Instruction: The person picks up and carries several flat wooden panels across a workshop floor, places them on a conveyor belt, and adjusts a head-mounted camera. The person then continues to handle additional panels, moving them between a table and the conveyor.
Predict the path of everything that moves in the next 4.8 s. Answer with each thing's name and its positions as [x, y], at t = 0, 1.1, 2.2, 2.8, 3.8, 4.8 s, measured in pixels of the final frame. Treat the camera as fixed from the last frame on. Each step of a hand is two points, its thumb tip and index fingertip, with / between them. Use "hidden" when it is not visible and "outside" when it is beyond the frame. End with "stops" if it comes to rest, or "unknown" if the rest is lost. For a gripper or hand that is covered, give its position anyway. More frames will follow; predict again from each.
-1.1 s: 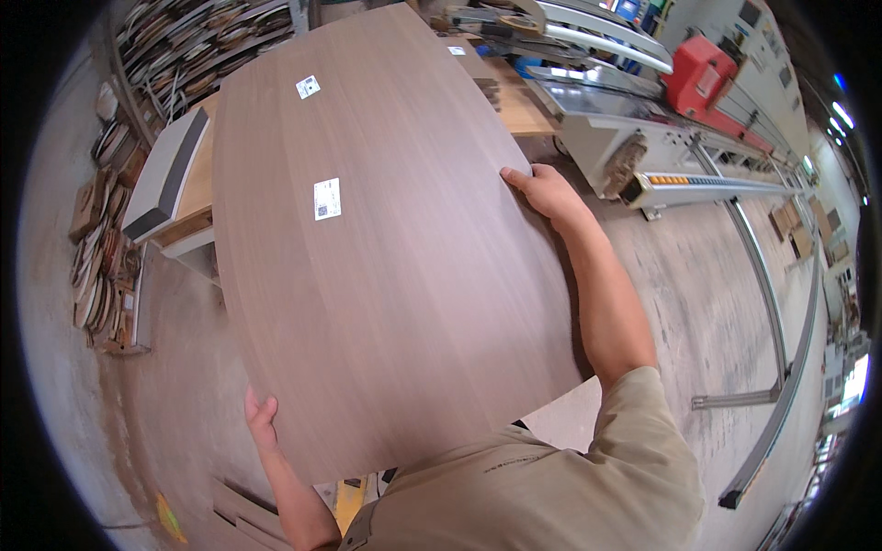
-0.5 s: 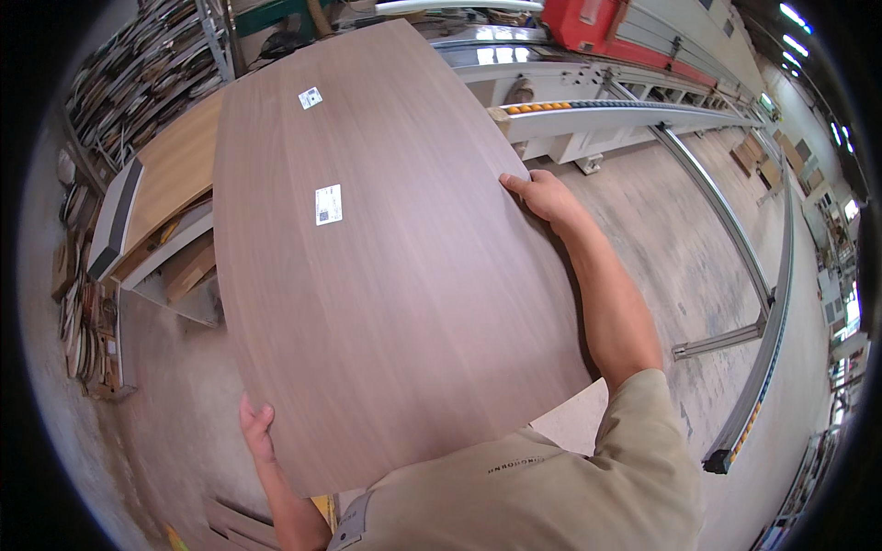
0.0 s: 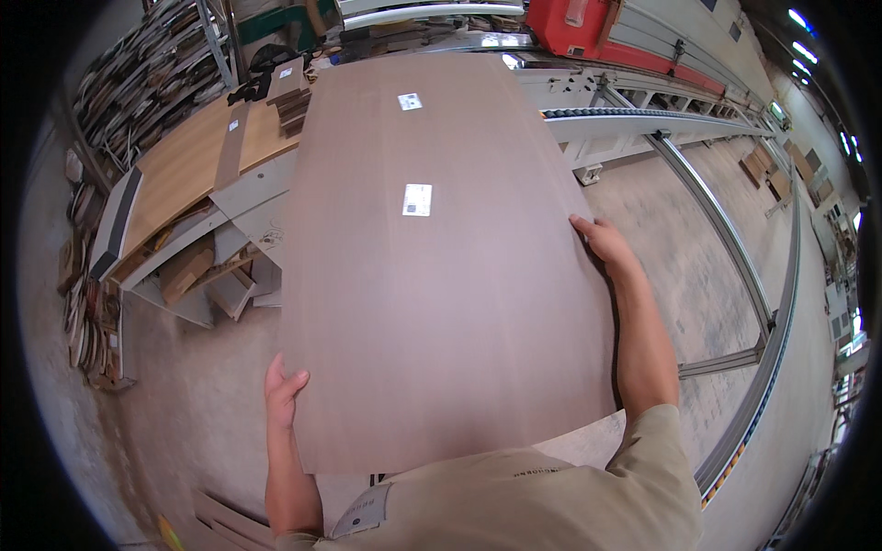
large brown wooden panel with two white labels: [444, 255] [588, 139] [596, 143] [625, 131] [685, 140] [734, 172]
left hand: [302, 372]/[299, 339] [481, 243]/[463, 251] [489, 230]/[475, 239] [545, 205]/[530, 212] [625, 159]/[622, 162] [752, 328]/[744, 310]
right hand: [572, 218]/[584, 226] [616, 140]/[616, 148] [623, 136]/[620, 146] [641, 133]/[637, 143] [670, 133]/[676, 121] [659, 538]/[672, 540]

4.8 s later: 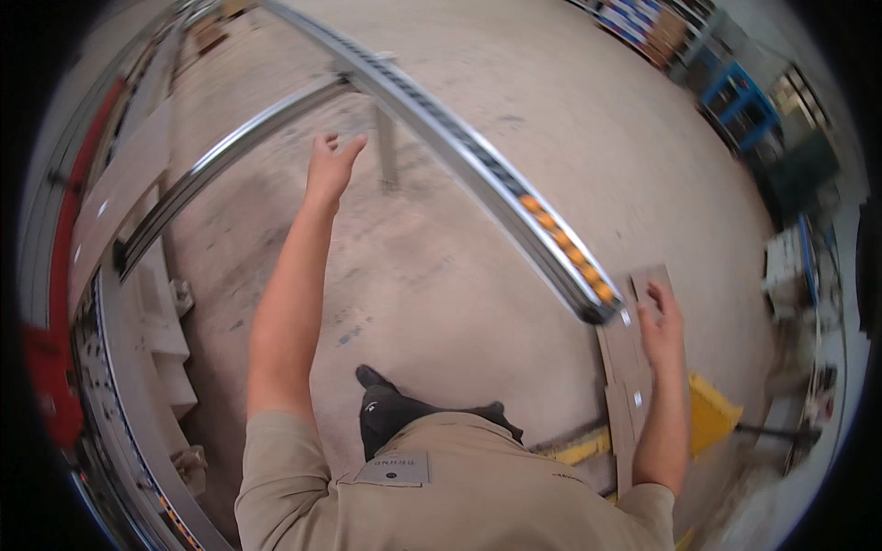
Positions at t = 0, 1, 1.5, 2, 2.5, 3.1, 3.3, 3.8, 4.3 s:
left hand: [359, 136]/[330, 138] [437, 198]/[408, 162] [497, 114]/[488, 112] [436, 82]/[435, 88] [400, 56]/[401, 62] [338, 15]/[342, 18] [329, 14]/[330, 16] outside outside
right hand: [643, 308]/[652, 285] [639, 301]/[636, 304] [564, 127]/[563, 131] [541, 100]/[541, 103] [441, 25]/[443, 29] [405, 16]/[405, 20] [379, 4]/[376, 7] outside outside

